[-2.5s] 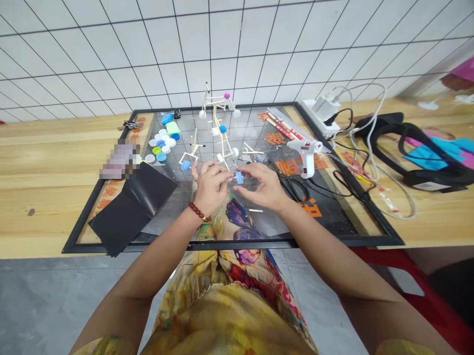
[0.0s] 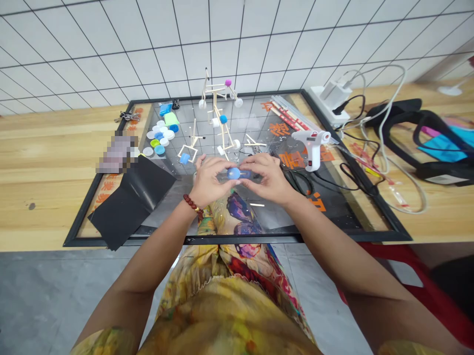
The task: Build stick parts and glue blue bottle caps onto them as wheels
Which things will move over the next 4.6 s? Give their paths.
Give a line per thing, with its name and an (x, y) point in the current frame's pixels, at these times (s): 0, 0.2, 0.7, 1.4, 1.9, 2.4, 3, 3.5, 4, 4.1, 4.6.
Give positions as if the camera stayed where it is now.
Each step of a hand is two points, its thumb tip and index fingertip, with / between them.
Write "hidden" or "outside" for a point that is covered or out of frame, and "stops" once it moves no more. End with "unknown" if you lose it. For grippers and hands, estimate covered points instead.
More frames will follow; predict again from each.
stick axle with two blue bottle cap wheels: (234, 175) (236, 176) (236, 176) (237, 176) (242, 176) (240, 175) (230, 180) stops
left hand: (238, 181)/(236, 170) (240, 183)/(239, 171) (242, 181)/(233, 177) (234, 183)/(235, 166) (233, 175)/(234, 176) (233, 176)/(237, 179) (226, 178)/(229, 174) (185, 188)/(186, 190) (221, 191)/(216, 171) (221, 190)/(217, 175) (218, 187)/(217, 177)
right hand: (237, 180)/(236, 172) (239, 177)/(238, 179) (240, 175)/(242, 179) (249, 192)/(246, 157) (241, 182)/(243, 172) (238, 181)/(241, 172) (245, 180)/(249, 167) (249, 176)/(251, 168) (233, 192)/(234, 172) (232, 190)/(234, 175) (232, 188)/(234, 178)

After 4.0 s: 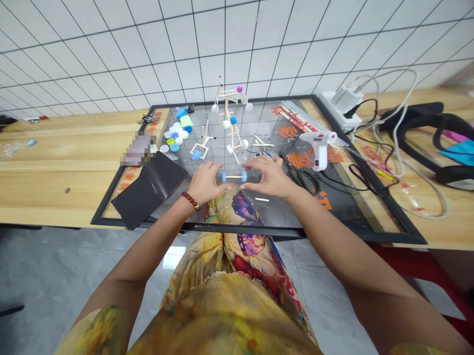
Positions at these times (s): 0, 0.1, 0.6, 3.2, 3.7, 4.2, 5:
left hand: (229, 186)/(224, 167) (228, 185)/(225, 171) (226, 183)/(226, 173) (209, 157)/(213, 153) (212, 160)/(217, 155) (213, 162)/(219, 156) (213, 162)/(219, 159)

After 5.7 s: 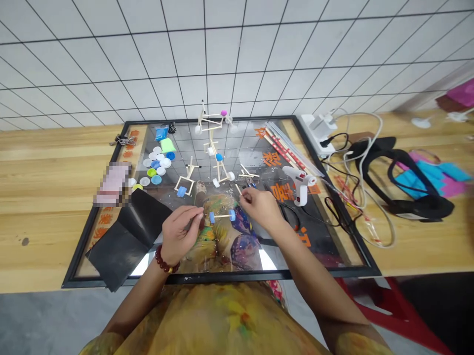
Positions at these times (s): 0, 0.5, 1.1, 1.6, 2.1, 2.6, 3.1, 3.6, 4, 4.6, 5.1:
long wooden chopstick: hidden hidden hidden hidden hidden (201, 236) (187, 218) (182, 214) stops
left hand: (200, 215)/(204, 212) (195, 220)/(200, 216) (199, 219)/(204, 216) (198, 219)/(203, 216) (197, 220)/(199, 220) (192, 238)/(206, 228) (192, 222)/(192, 218) (215, 225)/(212, 205) (217, 223)/(216, 209) (222, 228)/(219, 215) (223, 228)/(219, 218)
right hand: (242, 197)/(240, 196) (316, 168)/(314, 167) (306, 168)/(307, 164) (301, 168)/(306, 168) unknown

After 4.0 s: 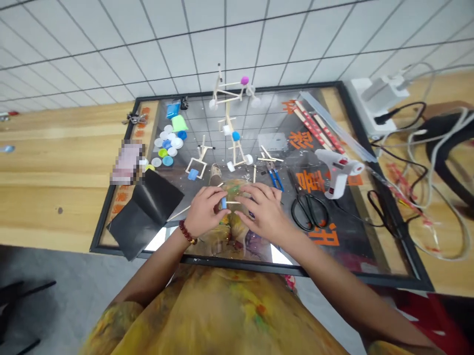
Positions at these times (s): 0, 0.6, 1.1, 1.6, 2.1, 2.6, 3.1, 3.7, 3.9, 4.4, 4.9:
left hand: (227, 209)/(227, 195) (233, 215)/(230, 201) (234, 215)/(231, 204) (231, 214)/(230, 205) (230, 212)/(229, 197) (225, 215)/(223, 195) (230, 216)/(227, 196) (233, 217)/(228, 199) (233, 216)/(227, 199) (233, 217)/(228, 199) (231, 221)/(221, 188)

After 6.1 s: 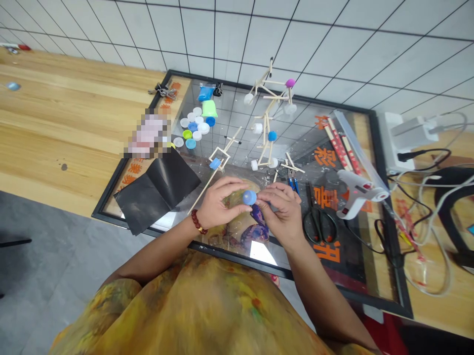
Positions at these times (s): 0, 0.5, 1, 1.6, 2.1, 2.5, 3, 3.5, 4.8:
left hand: (253, 210)/(251, 188) (252, 208)/(250, 191) (251, 204)/(249, 188) (242, 193)/(245, 186) (249, 205)/(251, 193) (250, 206)/(252, 193) (250, 208)/(251, 195) (254, 211)/(250, 198) (240, 204)/(245, 185)
right hand: (255, 198)/(252, 200) (257, 199)/(250, 200) (256, 198)/(253, 201) (260, 196)/(256, 198) (261, 199)/(251, 198) (261, 200)/(250, 200) (261, 200)/(252, 202) (261, 201)/(251, 203) (258, 208)/(266, 187)

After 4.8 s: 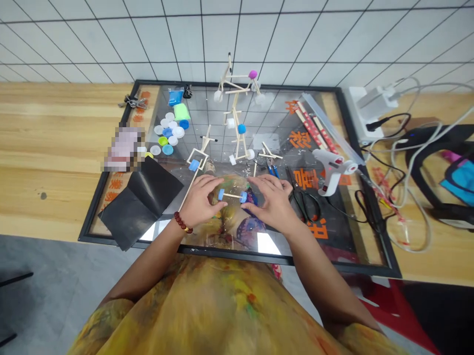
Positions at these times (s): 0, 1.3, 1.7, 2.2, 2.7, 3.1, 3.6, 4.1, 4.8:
stick axle with two blue bottle cap wheels: (233, 196) (235, 196) (241, 193) (239, 195) (233, 184) (229, 184) (242, 194) (237, 190) (233, 187)
left hand: (225, 201)/(226, 181) (233, 203)/(231, 183) (235, 193)/(237, 195) (238, 202)/(234, 200) (231, 192)/(229, 192) (228, 191)/(225, 189) (239, 196)/(234, 196) (235, 195)/(232, 196) (233, 194)/(230, 194)
right hand: (243, 202)/(247, 180) (247, 202)/(252, 177) (275, 188)/(281, 174) (250, 216)/(253, 194) (262, 198)/(269, 172) (263, 201)/(265, 199) (243, 206)/(245, 189) (264, 195)/(262, 179) (252, 199)/(247, 208)

